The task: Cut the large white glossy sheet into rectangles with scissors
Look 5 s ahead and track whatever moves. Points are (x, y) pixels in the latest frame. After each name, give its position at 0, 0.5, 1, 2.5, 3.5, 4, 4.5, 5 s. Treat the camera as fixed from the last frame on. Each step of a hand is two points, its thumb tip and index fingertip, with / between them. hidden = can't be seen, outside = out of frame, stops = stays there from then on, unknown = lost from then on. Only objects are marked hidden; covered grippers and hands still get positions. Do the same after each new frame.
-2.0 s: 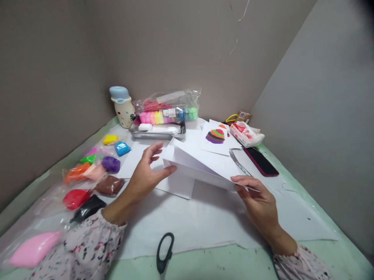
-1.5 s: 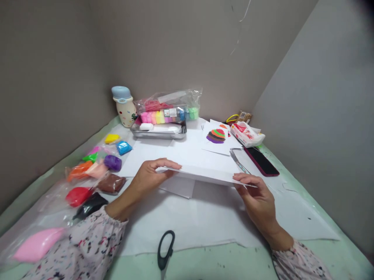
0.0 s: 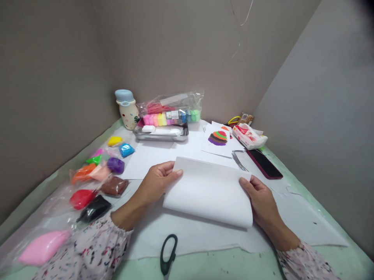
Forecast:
large white glossy sheet: (210, 191) (208, 193) (207, 193) (204, 191) (203, 196) stops
left hand: (187, 172)/(188, 166) (187, 173)/(186, 169) (186, 174)/(184, 170) (176, 178)/(173, 165) (181, 183)/(185, 175) (191, 188)/(186, 176) (191, 192)/(185, 175) (193, 195)/(186, 175)
right hand: (239, 178)/(238, 179) (236, 178)/(236, 181) (236, 178)/(236, 182) (225, 182)/(235, 188) (226, 182)/(233, 188) (228, 182)/(231, 178) (228, 183)/(228, 182) (232, 184)/(230, 181)

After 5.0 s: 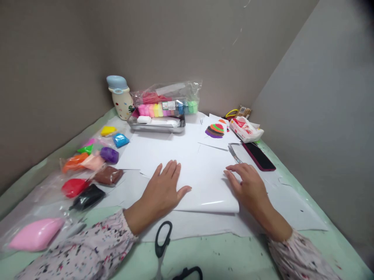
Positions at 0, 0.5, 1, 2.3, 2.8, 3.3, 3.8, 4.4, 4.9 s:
large white glossy sheet: (200, 185) (200, 185) (199, 186) (193, 187) (190, 188) (189, 185) (199, 170) (207, 171) (209, 172)
right hand: (226, 174)/(224, 172) (183, 216)/(175, 210) (194, 222)/(184, 223) (235, 201)/(231, 203) (223, 169)/(224, 175) (224, 168)/(224, 173) (234, 159)/(236, 171) (241, 158)/(240, 167) (242, 157)/(240, 165)

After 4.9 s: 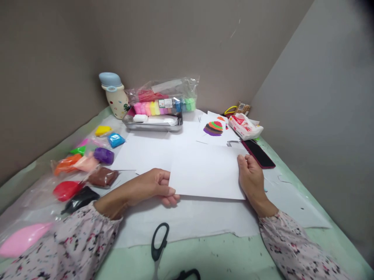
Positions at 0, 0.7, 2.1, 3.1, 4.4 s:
large white glossy sheet: (207, 171) (194, 133) (200, 144) (190, 161) (170, 169)
black-handled scissors: (157, 268) (157, 268) (157, 268) (157, 268) (225, 221)
left hand: (181, 194)/(180, 194) (177, 165)/(175, 170) (179, 173)/(177, 178) (172, 164)/(167, 171) (193, 182)/(192, 173)
right hand: (241, 156)/(239, 164) (251, 152)/(232, 159) (236, 159)/(232, 166) (218, 169)/(220, 172) (236, 233)/(228, 221)

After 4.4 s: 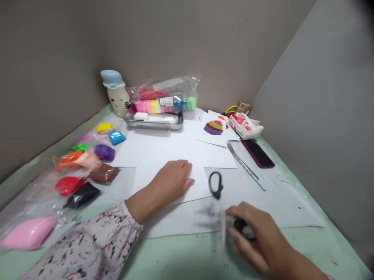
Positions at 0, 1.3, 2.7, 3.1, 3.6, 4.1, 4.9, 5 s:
black-handled scissors: (222, 218) (227, 195) (220, 194) (219, 196) (217, 195) (217, 198) stops
left hand: (192, 180)/(191, 172) (198, 183)/(197, 167) (204, 190)/(199, 168) stops
right hand: (233, 230)/(226, 218) (237, 204)/(229, 197) (232, 210)/(222, 195) (231, 211)/(221, 196) (230, 212)/(220, 197) (230, 214)/(220, 199) (233, 220)/(220, 202) (232, 218)/(220, 201)

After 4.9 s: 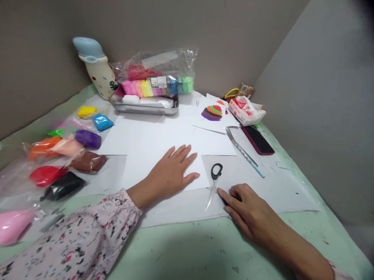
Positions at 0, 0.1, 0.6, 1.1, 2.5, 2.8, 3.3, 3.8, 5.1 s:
black-handled scissors: (213, 189) (213, 188) (212, 190) (212, 191) (212, 189) (212, 189) (212, 190) (210, 189) (206, 193)
right hand: (230, 207)/(217, 190) (228, 206)/(217, 189) (228, 211)/(216, 193) (224, 206)/(214, 185) (213, 166)/(209, 162) (215, 162)/(210, 162) (219, 175)/(214, 167) (228, 210)/(218, 194) (220, 211)/(209, 195)

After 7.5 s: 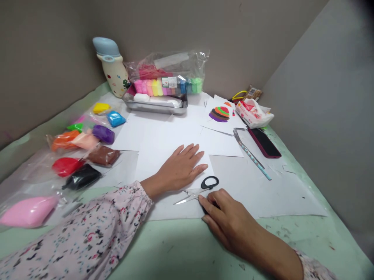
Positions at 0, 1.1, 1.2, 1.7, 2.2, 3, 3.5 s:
black-handled scissors: (194, 195) (190, 198) (189, 197) (184, 193) stops
left hand: (206, 167)/(204, 154) (181, 165)/(187, 154) (180, 168)/(187, 155) stops
right hand: (207, 217)/(197, 197) (202, 216)/(193, 200) (200, 216)/(193, 199) (191, 210)/(195, 199) (197, 211)/(196, 190) (194, 212)/(187, 194) (194, 213)/(188, 197)

